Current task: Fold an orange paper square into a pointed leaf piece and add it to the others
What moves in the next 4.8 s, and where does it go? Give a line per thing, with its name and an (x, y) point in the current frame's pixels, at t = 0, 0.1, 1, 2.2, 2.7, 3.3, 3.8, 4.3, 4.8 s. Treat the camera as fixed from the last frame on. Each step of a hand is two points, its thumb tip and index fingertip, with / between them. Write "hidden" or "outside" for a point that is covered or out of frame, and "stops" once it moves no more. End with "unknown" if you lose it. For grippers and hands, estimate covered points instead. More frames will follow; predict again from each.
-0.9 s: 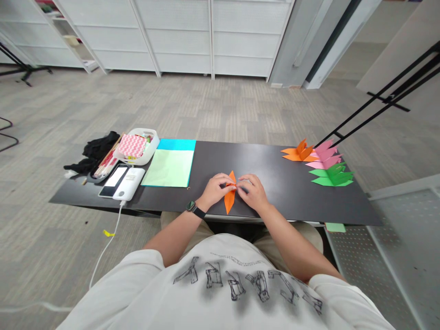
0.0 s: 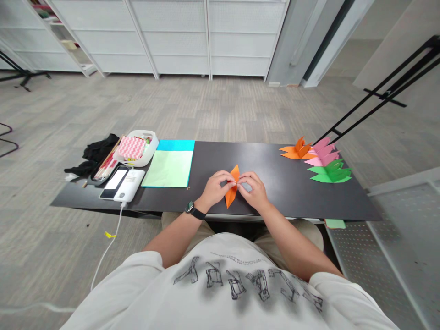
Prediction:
orange folded paper leaf: (232, 188) (232, 187) (237, 191) (237, 186) (238, 185) (237, 183) (268, 177) (308, 160) (303, 160)
left hand: (235, 182)/(234, 184) (234, 181)/(233, 183) (242, 184)/(237, 187) (235, 183)/(237, 182) (237, 188)/(239, 176) (228, 172)/(229, 162) (228, 164)/(228, 155) stops
right hand: (239, 184)/(238, 185) (242, 184)/(241, 185) (238, 187)/(237, 188) (241, 183)/(240, 183) (241, 185)/(239, 181) (241, 183)/(240, 181) (274, 177)/(274, 181) (313, 165)/(312, 166) (307, 166)/(307, 166)

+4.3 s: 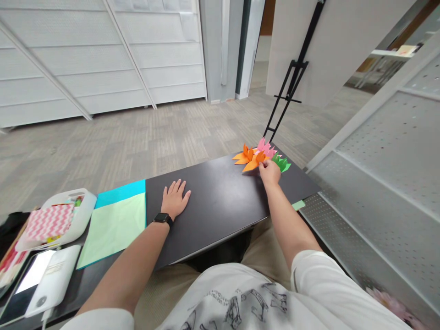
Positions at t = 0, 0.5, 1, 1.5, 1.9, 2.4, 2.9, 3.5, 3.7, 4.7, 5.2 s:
light green paper sheet: (115, 227) (115, 227) (115, 227) (115, 227) (115, 227) (115, 227) (115, 227) (115, 227) (115, 227) (113, 228) (114, 218)
left hand: (189, 192)/(186, 182) (189, 192)/(185, 182) (189, 192)/(186, 182) (189, 192)/(186, 182) (189, 192)/(186, 182) (188, 192)/(186, 182) (188, 193)/(186, 186) (109, 234)/(104, 226) (129, 239)/(117, 227) (124, 245)/(131, 232) (110, 226)/(116, 224)
right hand: (261, 164)/(261, 165) (258, 166)/(258, 166) (257, 167)/(258, 167) (256, 167)/(258, 168) (259, 166)/(260, 168) (207, 191)/(207, 179) stops

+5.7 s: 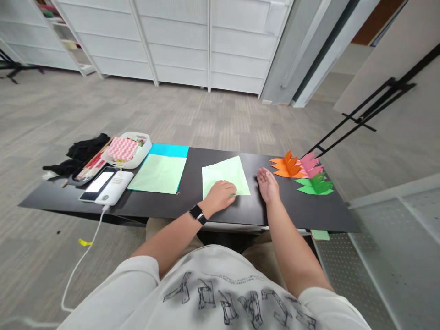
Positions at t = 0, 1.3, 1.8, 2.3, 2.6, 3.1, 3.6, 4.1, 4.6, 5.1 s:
light green paper sheet: (225, 178) (231, 186) (230, 186) (230, 186) (230, 186) (229, 186) (230, 186) (231, 186) (231, 186) (228, 184)
left hand: (234, 196)/(235, 196) (234, 204)/(242, 197) (234, 204)/(236, 191) (218, 173)/(219, 164) (240, 183)/(240, 169) (226, 178)/(227, 168) (212, 175)/(208, 164) (220, 208)/(222, 196) stops
right hand: (267, 172)/(264, 171) (238, 173)/(239, 163) (234, 185)/(233, 174) (234, 186)/(235, 174) (236, 186)/(235, 174) (234, 186)/(235, 174) (242, 185)/(246, 174) (251, 183)/(249, 175) (259, 197)/(250, 188) (252, 197)/(246, 189)

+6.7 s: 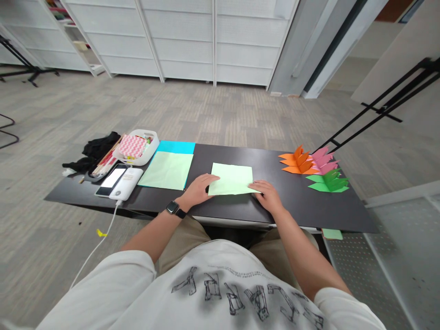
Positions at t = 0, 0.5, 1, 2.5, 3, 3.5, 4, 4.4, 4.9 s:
left hand: (217, 192)/(221, 181) (213, 187)/(217, 187) (212, 183)/(212, 172) (230, 183)/(233, 174) (233, 186)/(234, 174) (235, 185)/(237, 174) (209, 183)/(211, 169) (239, 198)/(242, 184) (224, 196)/(228, 184)
right hand: (255, 192)/(247, 188) (254, 190)/(248, 189) (252, 185)/(252, 179) (234, 197)/(230, 189) (258, 196)/(254, 190) (245, 196)/(241, 187) (245, 196)/(240, 187) (245, 196)/(240, 186) (255, 197)/(251, 189)

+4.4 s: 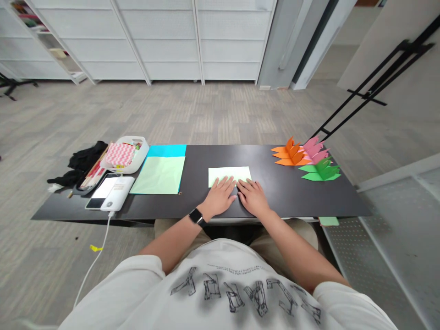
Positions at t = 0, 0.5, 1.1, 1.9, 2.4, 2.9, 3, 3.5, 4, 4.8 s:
left hand: (234, 196)/(236, 182) (219, 196)/(222, 183) (229, 191)/(228, 178) (231, 197)/(231, 186) (232, 199)/(233, 187) (233, 205)/(235, 184) (233, 207)/(235, 184) (224, 186)/(227, 187) (227, 188)/(226, 187) (222, 183)/(219, 188)
right hand: (240, 194)/(235, 184) (250, 193)/(245, 186) (250, 198)/(245, 192) (251, 188)/(244, 178) (246, 180)/(243, 174) (240, 183)/(241, 170) (241, 182)/(242, 169) (248, 182)/(245, 176) (242, 184)/(237, 184) (238, 180)/(239, 183)

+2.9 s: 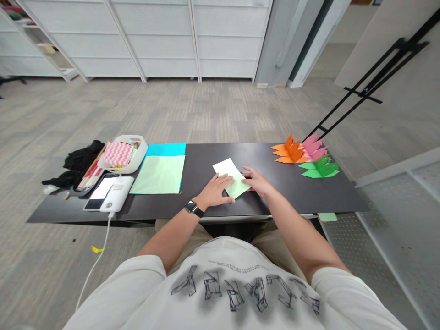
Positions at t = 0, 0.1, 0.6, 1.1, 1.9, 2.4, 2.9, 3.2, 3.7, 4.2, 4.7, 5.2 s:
left hand: (235, 203)/(237, 182) (235, 206)/(237, 182) (226, 185)/(229, 185) (228, 186)/(227, 185) (223, 181)/(220, 186) (222, 181)/(221, 177) (225, 181)/(225, 174) (224, 181)/(225, 176) (222, 181)/(224, 177) (222, 181)/(224, 174) (223, 183)/(224, 178) (221, 184)/(229, 179)
right hand: (242, 181)/(242, 168) (242, 180)/(242, 167) (250, 180)/(246, 174) (243, 183)/(238, 182) (239, 178)/(240, 181) (239, 177)/(240, 176) (235, 183)/(231, 180) stops

